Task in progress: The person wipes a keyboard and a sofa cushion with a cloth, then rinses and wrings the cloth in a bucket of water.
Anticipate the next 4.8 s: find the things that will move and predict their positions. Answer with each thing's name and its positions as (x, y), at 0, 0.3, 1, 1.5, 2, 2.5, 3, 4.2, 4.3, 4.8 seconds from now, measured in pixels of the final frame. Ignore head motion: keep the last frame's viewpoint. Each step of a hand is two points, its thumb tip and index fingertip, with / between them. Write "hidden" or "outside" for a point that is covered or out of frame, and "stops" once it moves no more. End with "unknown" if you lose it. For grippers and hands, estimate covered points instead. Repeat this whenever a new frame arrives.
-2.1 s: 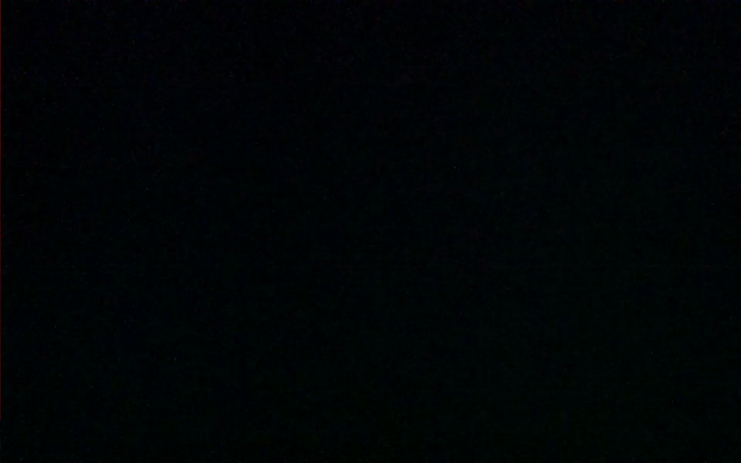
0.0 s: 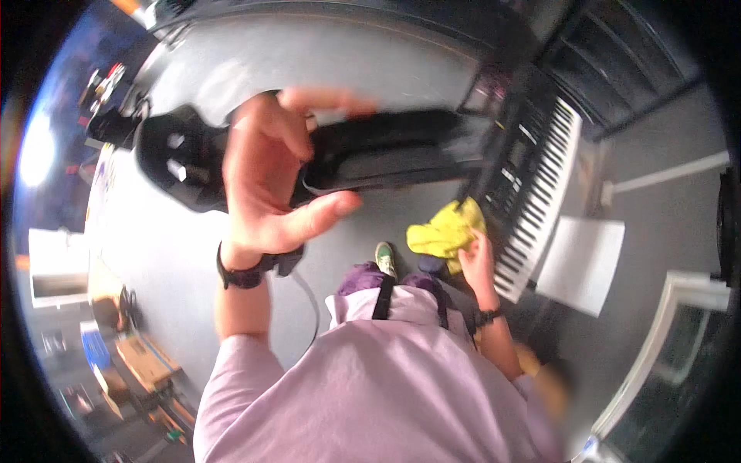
yellow cleaning cloth: (446, 231) (544, 169) hidden hidden hidden hidden hidden hidden hidden hidden
left hand: (382, 200)/(340, 161) (358, 240)/(349, 229) unknown
right hand: (474, 257)/(487, 234) (552, 194)/(564, 175) unknown

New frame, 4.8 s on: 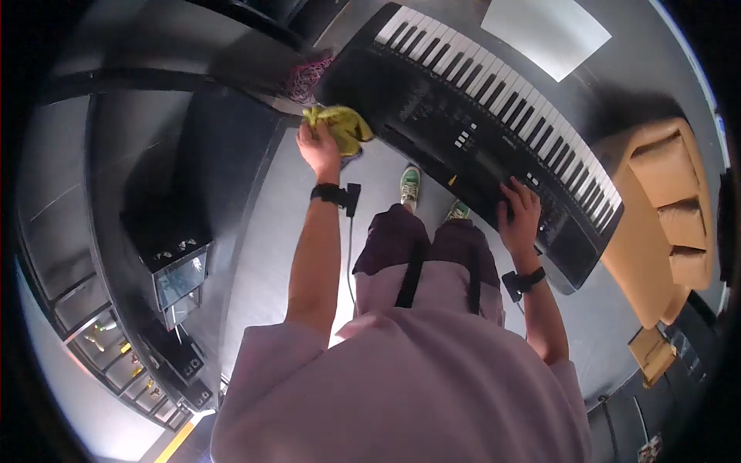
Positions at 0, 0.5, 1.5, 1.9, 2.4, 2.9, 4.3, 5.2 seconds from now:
yellow cleaning cloth: (339, 127) (398, 104) (413, 39) (485, 77) (612, 235) (536, 139) (628, 229) (521, 148)
left hand: (330, 119)/(325, 119) (399, 128)/(390, 92) (403, 54)/(406, 39) (478, 95)/(487, 76) (601, 245)/(610, 238) (537, 146)/(541, 132) (617, 239)/(628, 225) (515, 151)/(516, 124)
right hand: (506, 204)/(505, 185) (512, 178)/(519, 159) (528, 178)/(536, 161) (524, 180)/(530, 182) (601, 268)/(605, 265) (604, 257)/(615, 254) (629, 257)/(619, 241) (613, 256)/(618, 238)

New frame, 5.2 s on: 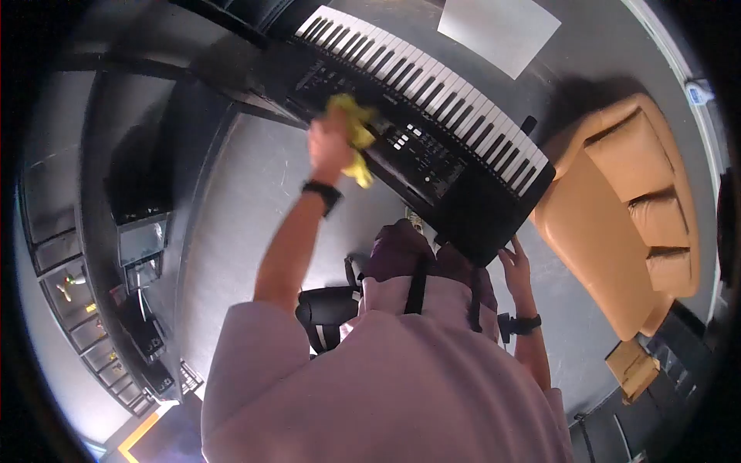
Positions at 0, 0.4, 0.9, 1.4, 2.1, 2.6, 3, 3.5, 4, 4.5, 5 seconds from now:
yellow cleaning cloth: (351, 133) (432, 193) (441, 181) (507, 229) (556, 163) (568, 157) (548, 137) (558, 116) (531, 132) (536, 130) (539, 115)
left hand: (345, 136)/(342, 112) (425, 212)/(428, 177) (445, 201)/(434, 171) (512, 254)/(499, 222) (563, 180)/(549, 160) (575, 169)/(563, 152) (568, 142)/(546, 139) (573, 120)/(557, 122) (540, 120)/(529, 135) (538, 119)/(534, 138) (538, 104)/(538, 120)
right hand: (499, 253)/(512, 234) (505, 248)/(512, 230) (554, 219)/(545, 215) (560, 193)/(556, 186) (561, 132)/(559, 134) (555, 89)/(554, 93) (526, 57)/(527, 62) (524, 57)/(523, 61) (481, 113)/(469, 125) (471, 135)/(457, 150) (473, 133)/(458, 147)

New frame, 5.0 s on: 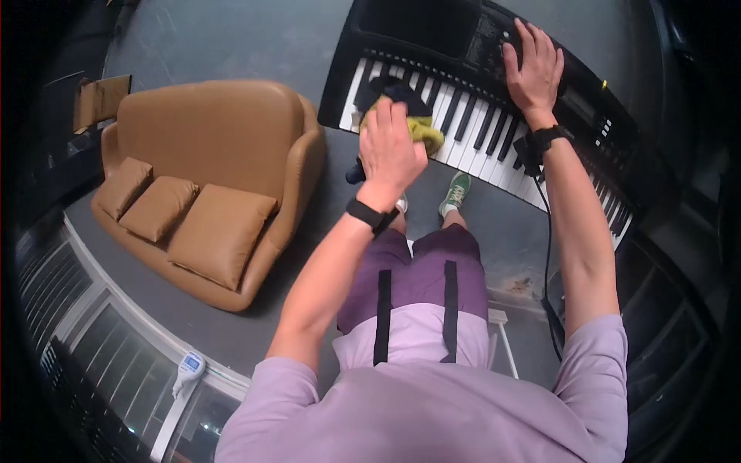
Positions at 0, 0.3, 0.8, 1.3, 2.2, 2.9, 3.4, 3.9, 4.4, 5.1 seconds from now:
yellow cleaning cloth: (403, 119) (439, 90) (433, 125) (432, 178) (468, 130) (484, 158) (508, 146) (517, 162) (510, 160) (519, 167)
left hand: (410, 138)/(405, 109) (454, 114)/(451, 82) (444, 145)/(446, 116) (430, 197)/(437, 160) (471, 148)/(481, 117) (483, 173)/(494, 141) (505, 154)/(519, 130) (516, 155)/(518, 134) (510, 157)/(513, 143) (524, 183)/(538, 163)
right hand: (504, 47)/(517, 21) (509, 53)/(524, 30) (508, 53)/(524, 29) (508, 55)/(522, 32) (513, 56)/(525, 33) (576, 76)/(576, 52) (592, 98)/(600, 84) (591, 101)/(605, 85) (585, 99)/(599, 80) (590, 100)/(605, 85)

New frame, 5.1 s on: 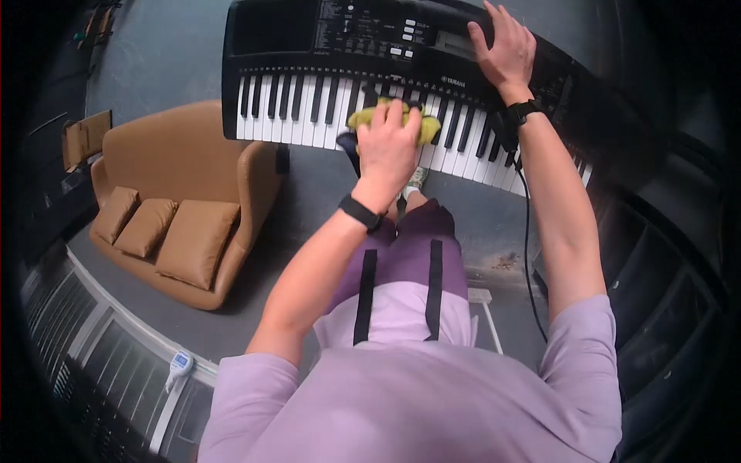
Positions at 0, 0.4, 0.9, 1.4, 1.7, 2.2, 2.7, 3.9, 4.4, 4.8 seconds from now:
yellow cleaning cloth: (394, 123) (411, 107) (427, 170) (435, 184) (473, 129) (487, 157) (466, 191) (518, 153) (533, 193) (531, 168)
left hand: (407, 139)/(416, 112) (411, 121)/(425, 87) (425, 175)/(437, 145) (438, 198)/(446, 170) (471, 129)/(478, 99) (478, 163)/(487, 131) (472, 207)/(481, 180) (516, 161)/(529, 135) (526, 194)/(535, 169) (527, 189)/(542, 161)

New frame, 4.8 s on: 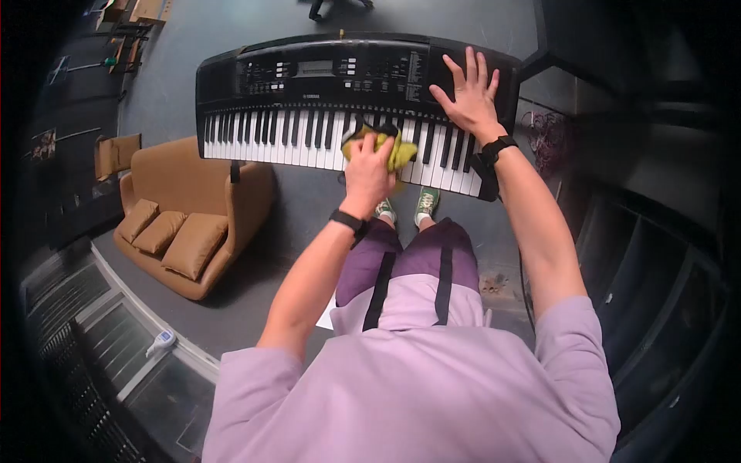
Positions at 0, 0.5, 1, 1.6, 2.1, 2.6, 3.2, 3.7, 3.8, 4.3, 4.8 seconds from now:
yellow cleaning cloth: (382, 148) (401, 135) (388, 209) (403, 200) (431, 138) (434, 185) (448, 214) (477, 185) (477, 211) (500, 147) (423, 202)
left hand: (387, 169)/(393, 140) (405, 145)/(410, 110) (390, 205)/(392, 183) (402, 216)/(410, 190) (440, 157)/(440, 127) (432, 200)/(422, 174) (447, 226)/(442, 204) (480, 205)/(484, 176) (471, 227)/(476, 199) (503, 169)/(516, 138) (415, 211)/(411, 185)
right hand: (433, 89)/(447, 56) (434, 88)/(447, 56) (436, 87)/(449, 55) (441, 85)/(447, 55) (466, 78)/(447, 57) (481, 83)/(457, 44) (491, 76)/(484, 29) (482, 55)/(478, 26) (483, 56)/(479, 29) (502, 43)/(483, 29) (474, 79)/(474, 43)

